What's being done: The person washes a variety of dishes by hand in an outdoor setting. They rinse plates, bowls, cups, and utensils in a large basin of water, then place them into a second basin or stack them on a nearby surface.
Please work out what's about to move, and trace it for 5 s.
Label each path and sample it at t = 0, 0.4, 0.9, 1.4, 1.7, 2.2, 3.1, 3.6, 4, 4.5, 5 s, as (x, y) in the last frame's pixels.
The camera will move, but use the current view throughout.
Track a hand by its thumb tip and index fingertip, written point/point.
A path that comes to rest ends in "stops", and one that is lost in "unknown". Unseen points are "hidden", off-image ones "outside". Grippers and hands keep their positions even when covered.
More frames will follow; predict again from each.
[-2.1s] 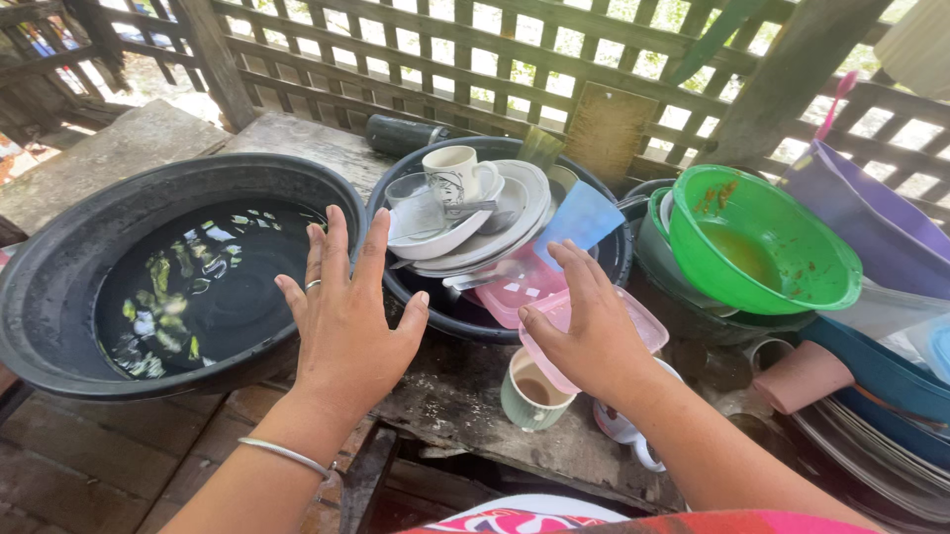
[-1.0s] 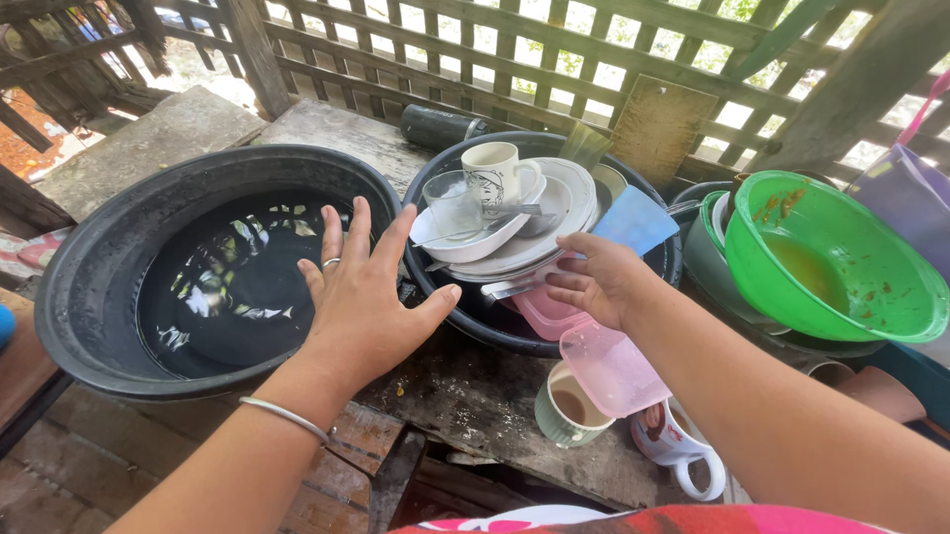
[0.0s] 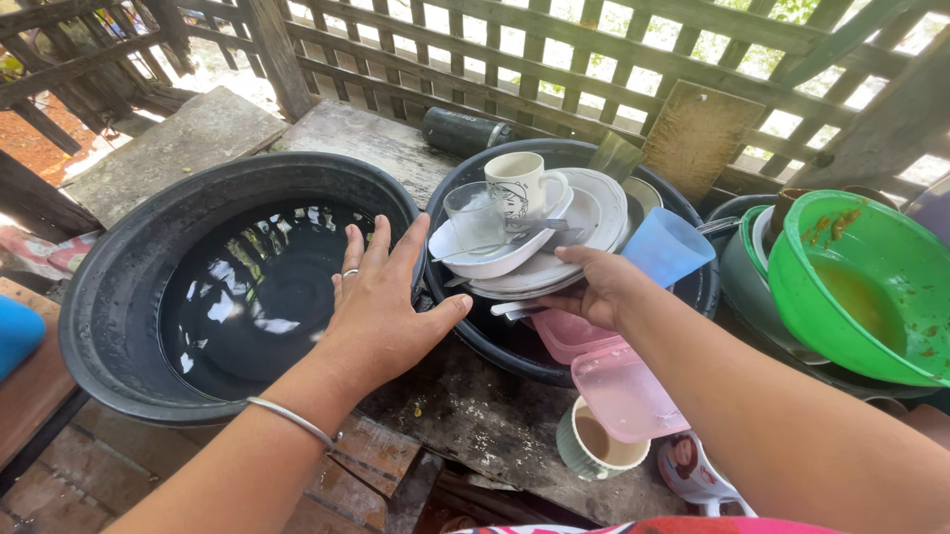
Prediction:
stack of white plates with bowl and mug: (534, 231) (537, 231) (589, 234) outside outside outside (810, 525) (746, 476) stops
clear drinking glass: (475, 217) (482, 203) (544, 191) outside outside outside (761, 489) (701, 441) (751, 465) (751, 465) (754, 453)
white mug with red print: (695, 472) (695, 472) (695, 472) (695, 472) (695, 472) (770, 431) (532, 477) (503, 408) (524, 416) stops
translucent pink hinged lunch box: (612, 371) (612, 371) (612, 371) (612, 371) (612, 371) (612, 371) (612, 371) (612, 371) (612, 371) (681, 324) (584, 261)
left hand: (466, 306)/(425, 213) (449, 288)/(400, 216) (464, 252)/(433, 187) (929, 481)/(809, 337) outside/(894, 413) (781, 477)/(801, 457) outside/(554, 521) (522, 447)/(529, 431) (642, 445)/(646, 392) (640, 343)/(631, 347) (500, 276)/(514, 284)
right hand: (561, 249)/(548, 259) (574, 263)/(560, 268) (648, 278)/(626, 273) outside outside outside outside (802, 519)/(778, 513) (826, 489)/(833, 431) (751, 506)/(753, 466) (763, 501)/(771, 471)

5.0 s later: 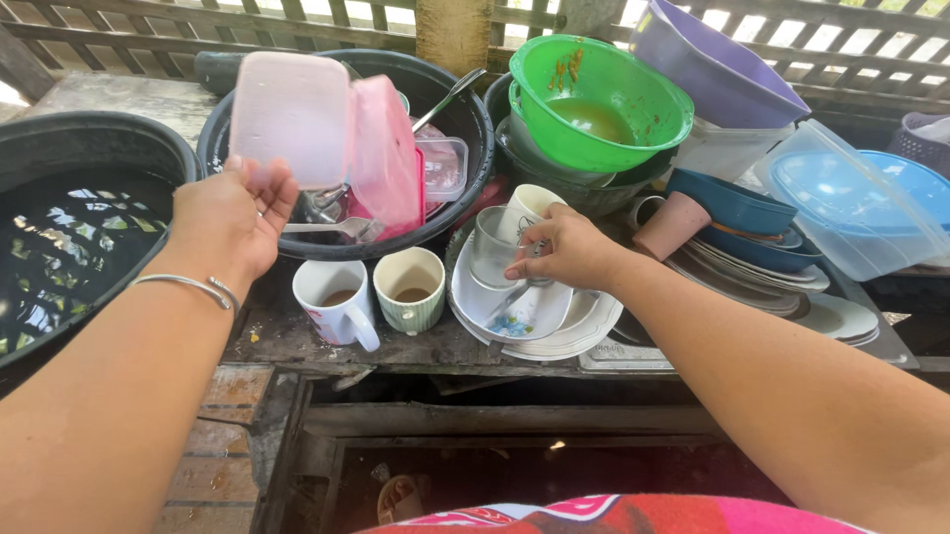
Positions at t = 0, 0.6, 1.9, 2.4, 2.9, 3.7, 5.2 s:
translucent pink hinged lunch box: (330, 136) (360, 131) outside outside outside outside (184, 113)
green plastic bowl: (600, 102) (600, 102) (600, 102) (612, 78) (588, 58) (619, 3) (156, 81)
left hand: (235, 159)/(256, 165) (281, 153)/(290, 148) (403, 95)/(399, 95) (565, 124)/(561, 116) (525, 76)/(517, 44) (582, 53)/(542, 8) (146, 163)/(160, 141)
right hand: (514, 282)/(525, 263) (507, 283)/(511, 246) (603, 19)/(586, 18) outside outside (812, 5)/outside (460, 203)/(444, 198)

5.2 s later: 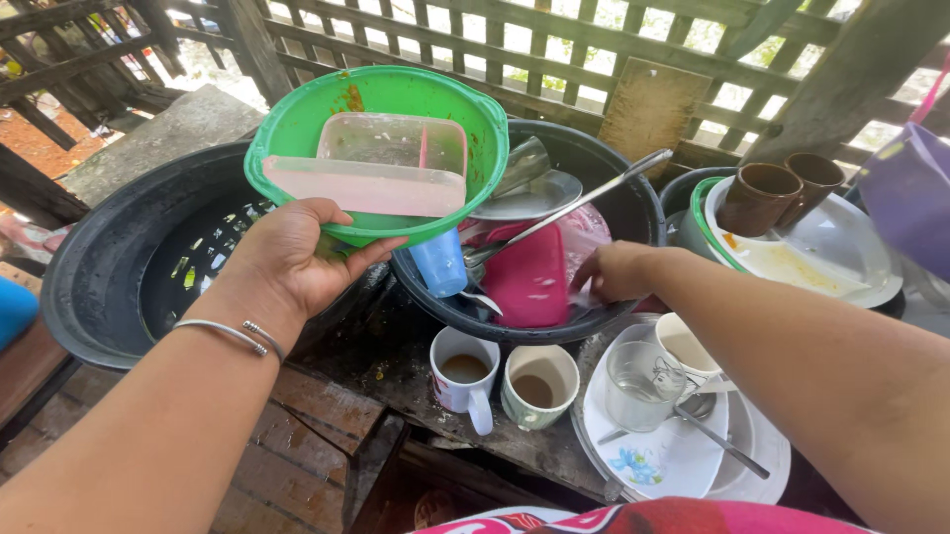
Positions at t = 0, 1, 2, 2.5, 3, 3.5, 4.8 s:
translucent pink hinged lunch box: (380, 166) (421, 162) (365, 188) (388, 221) (189, 449) outside (290, 531)
green plastic bowl: (378, 153) (420, 149) (370, 154) (420, 185) (268, 346) (200, 503) (323, 441)
clear rectangular plastic container: (585, 274) (639, 160) (395, 148) (510, 201) (356, 367) (283, 498) (311, 479)
bright pink rectangular lid: (527, 276) (527, 276) (581, 179) (429, 158) (264, 338) (193, 513) (270, 530)
long metal ladle: (564, 211) (564, 211) (564, 211) (564, 211) (564, 211) (564, 211) (611, 249)
left hand: (345, 219)/(357, 192) (389, 201)/(387, 176) (342, 215)/(340, 191) (360, 247)/(361, 219) (158, 445)/(177, 422) outside (400, 227)/(420, 220)
right hand: (599, 299)/(580, 286) (726, 147)/(707, 164) (642, 171)/(645, 168) (544, 136)/(545, 129) (426, 242)/(420, 248) (387, 304)/(383, 305) (659, 257)/(653, 239)

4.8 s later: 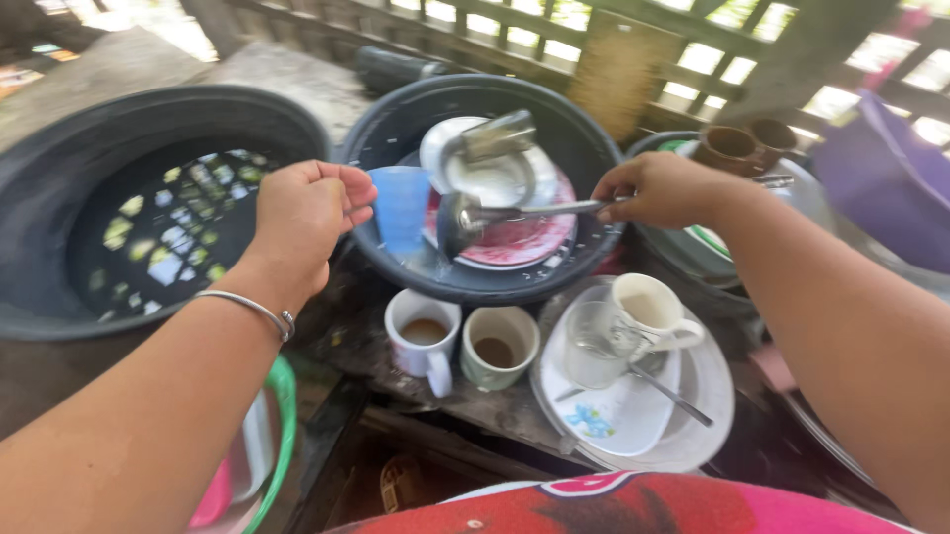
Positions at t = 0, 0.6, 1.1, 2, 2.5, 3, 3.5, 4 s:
long metal ladle: (557, 209) (750, 182) (681, 180) (703, 185) (688, 172) (677, 167) (619, 193) (589, 204)
red speckled plate: (512, 230) (501, 205) (482, 195) (465, 193) (490, 63) (414, 60) (435, 146) (428, 221)
stack of metal plates: (487, 166) (487, 166) (532, 190) (506, 214) (517, 207) (517, 207) (517, 207) (505, 213)
olive tinted tumbler: (497, 136) (497, 136) (548, 208) (550, 243) (544, 236) (544, 236) (544, 236) (531, 235)
left hand: (342, 188)/(363, 181) (483, 235)/(425, 225) (450, 173)/(427, 131) (437, 219)/(423, 208) (424, 95)/(408, 81) (348, 105)/(319, 64) (401, 166)/(390, 128) (434, 195)/(415, 188)
right hand: (605, 219)/(601, 202) (809, 272)/(803, 258) (720, 248)/(712, 240) (727, 234)/(717, 230) (707, 222)/(702, 218) (699, 219)/(696, 211) (584, 235)/(608, 228) (559, 246)/(586, 238)

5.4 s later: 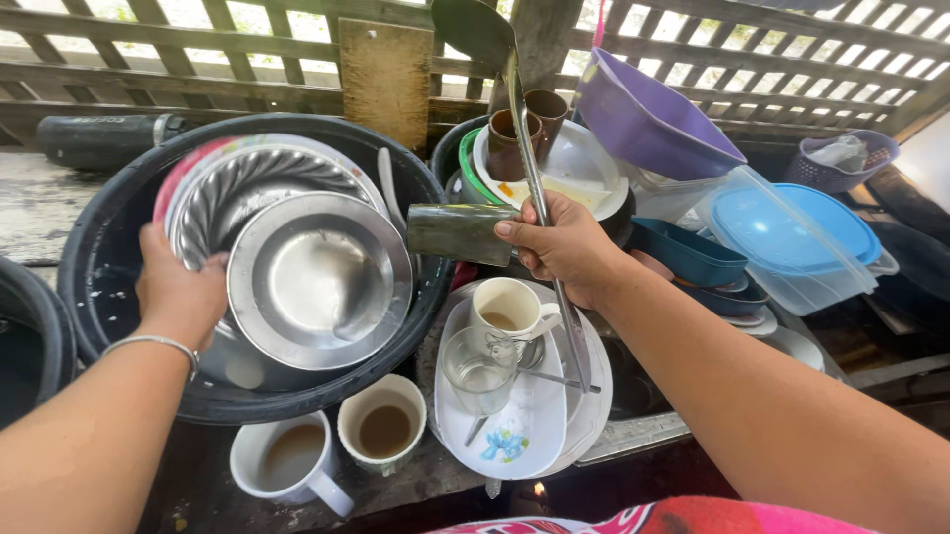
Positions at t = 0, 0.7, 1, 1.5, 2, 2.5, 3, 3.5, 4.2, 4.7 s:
long metal ladle: (527, 163) (511, 168) (472, 169) (423, 190) (281, 221) (114, 249) (137, 316) outside hidden hidden
red speckled plate: (200, 171) (207, 199) (260, 94) (147, 118) (28, 313) outside outside outside outside outside
stack of metal plates: (304, 267) (292, 262) (269, 203) (140, 231) outside outside outside outside outside outside
olive tinted tumbler: (460, 233) (446, 237) (405, 240) (357, 256) (239, 286) (109, 309) (144, 345) outside outside outside
left hand: (227, 257)/(165, 220) (250, 271)/(203, 234) (216, 198)/(210, 136) (91, 213)/(100, 167) outside outside outside outside outside outside
right hand: (501, 227)/(532, 219) (488, 229)/(518, 220) (451, 230)/(484, 222) (406, 243)/(440, 234) (299, 259)/(336, 242) (182, 278)/(221, 252) (194, 309)/(233, 274) (212, 530)/(254, 476) outside outside

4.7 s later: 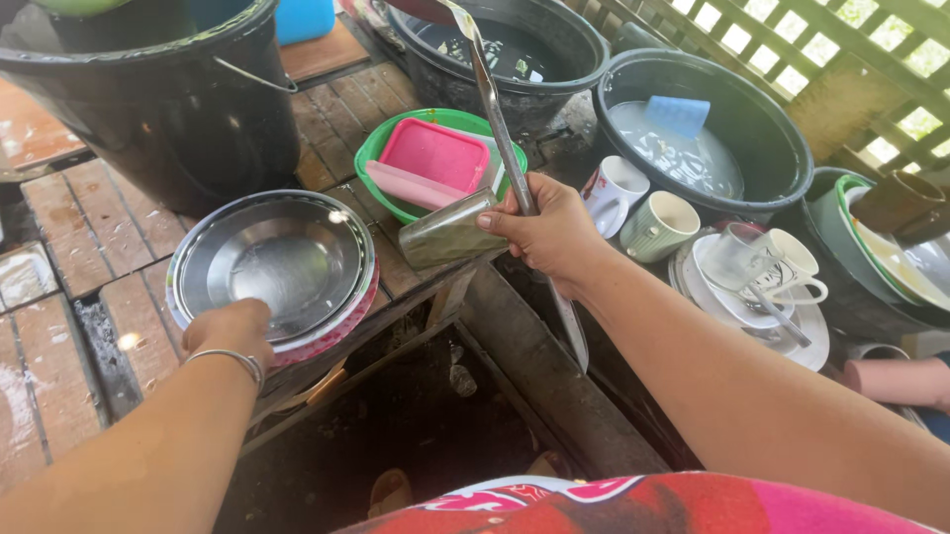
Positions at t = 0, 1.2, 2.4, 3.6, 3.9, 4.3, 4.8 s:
clear drinking glass: (738, 257) (738, 257) (738, 258) (843, 218) (760, 247) (757, 258) (757, 258)
long metal ladle: (509, 156) (501, 163) (687, 155) (687, 155) (687, 155) (687, 155) hidden
olive tinted tumbler: (451, 233) (387, 184) (669, 204) (667, 226) stops
left hand: (258, 313)/(210, 349) (418, 207)/(377, 155) (663, 236)/(657, 218) (680, 162)/(679, 155) (746, 178)/(742, 177) (794, 196)/(790, 194) (862, 180)/(851, 183)
right hand: (481, 221)/(510, 211) (533, 191)/(504, 168) (755, 292)/(764, 274) (863, 212)/(854, 238) (762, 265)/(787, 267) (802, 255)/(818, 246) (923, 232)/outside

